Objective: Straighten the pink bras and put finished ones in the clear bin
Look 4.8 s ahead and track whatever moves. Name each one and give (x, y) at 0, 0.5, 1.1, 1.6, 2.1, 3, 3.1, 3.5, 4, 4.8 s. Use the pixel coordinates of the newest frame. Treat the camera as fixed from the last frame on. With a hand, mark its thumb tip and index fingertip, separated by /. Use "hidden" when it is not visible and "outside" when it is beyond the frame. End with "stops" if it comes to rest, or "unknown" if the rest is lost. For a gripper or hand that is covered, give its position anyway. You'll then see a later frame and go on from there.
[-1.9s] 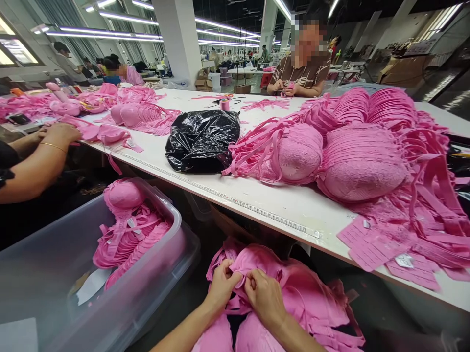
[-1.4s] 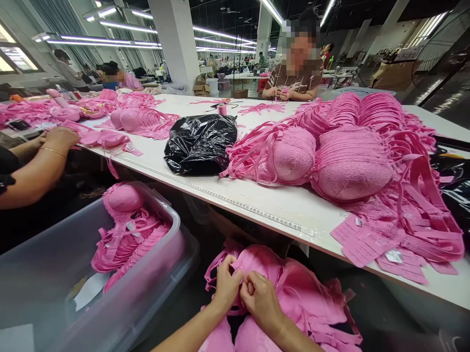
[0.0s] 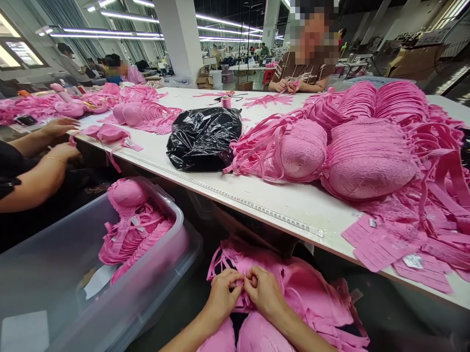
pink bra: (250, 270) (246, 268) (246, 267) (251, 277) (251, 277) (250, 278) (250, 278) (249, 280) stops
left hand: (243, 286)/(249, 280) (239, 282)/(244, 284) (242, 278)/(242, 275) (236, 273)/(234, 275) (235, 273)/(233, 268) unknown
right hand: (250, 281)/(248, 283) (247, 282)/(245, 288) (249, 272)/(246, 277) (265, 258)/(257, 249) (262, 261)/(257, 249) (259, 266)/(253, 260) (259, 266)/(253, 261) (262, 272)/(256, 266) (262, 272)/(252, 264) (263, 287)/(260, 296)

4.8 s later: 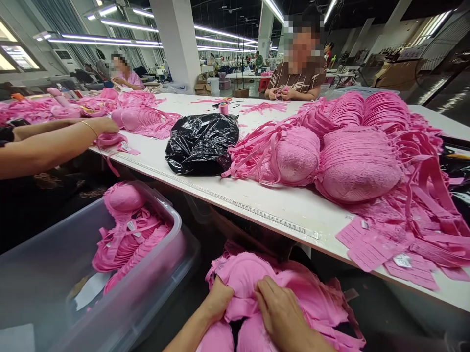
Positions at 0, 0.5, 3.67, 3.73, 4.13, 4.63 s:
right hand: (262, 291)/(259, 300) (264, 286)/(260, 293) (263, 282)/(266, 280) (264, 279)/(266, 278) (260, 264)/(262, 273) (259, 256)/(258, 262)

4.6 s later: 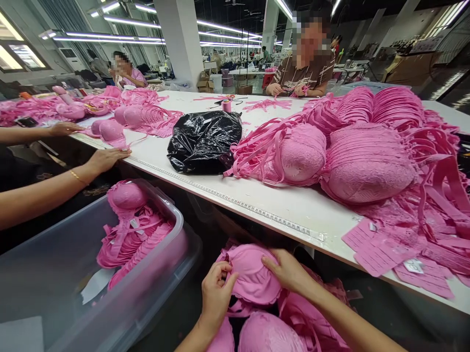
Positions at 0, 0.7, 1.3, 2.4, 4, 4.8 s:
left hand: (236, 273)/(233, 274) (231, 268)/(230, 266) (232, 266)/(231, 270) (248, 281)/(250, 275) (224, 269)/(227, 273) (223, 269)/(226, 271)
right hand: (261, 256)/(260, 263) (265, 258)/(265, 267) (259, 257)/(260, 267) (255, 273)/(257, 273) unknown

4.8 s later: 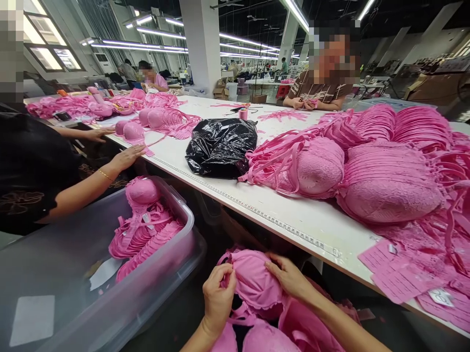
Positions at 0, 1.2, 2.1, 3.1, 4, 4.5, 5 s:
pink bra: (256, 283) (260, 292) (261, 292) (260, 294) (267, 289) stops
left hand: (233, 272)/(235, 274) (240, 276)/(238, 278) (244, 271)/(246, 284) (261, 295)/(253, 298) (259, 288)/(250, 297) (263, 298)/(255, 293) (262, 299)/(254, 302)
right hand: (263, 261)/(258, 263) (249, 263)/(256, 267) (250, 258)/(257, 263) (261, 297)/(267, 310) (260, 298)/(267, 313) (262, 299)/(262, 302) (262, 300)/(260, 306)

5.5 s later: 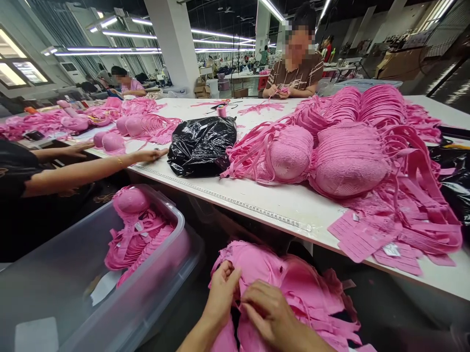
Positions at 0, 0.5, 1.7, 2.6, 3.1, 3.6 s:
pink bra: (251, 273) (249, 271) (248, 269) (247, 270) (246, 275) (245, 280)
left hand: (243, 267)/(235, 275) (241, 268)/(234, 271) (237, 263)/(231, 268) (235, 258)/(235, 265) (244, 270)/(249, 269) (245, 266)/(241, 253)
right hand: (248, 298)/(243, 307) (246, 279)/(238, 282) (247, 292)/(233, 296) (266, 264)/(268, 267) (264, 276)/(254, 261) (266, 277)/(265, 272)

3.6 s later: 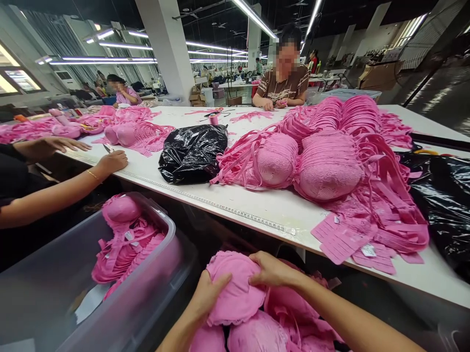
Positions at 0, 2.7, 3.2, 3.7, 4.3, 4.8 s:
pink bra: (235, 287) hidden (228, 277) stops
pink oval foam pad: hidden hidden hidden hidden (249, 281) (260, 282)
right hand: (254, 283)/(253, 278) (230, 216)/(225, 221) (233, 212)/(228, 215) (240, 210)/(231, 213) (251, 282)/(239, 251) (268, 295)/(252, 261)

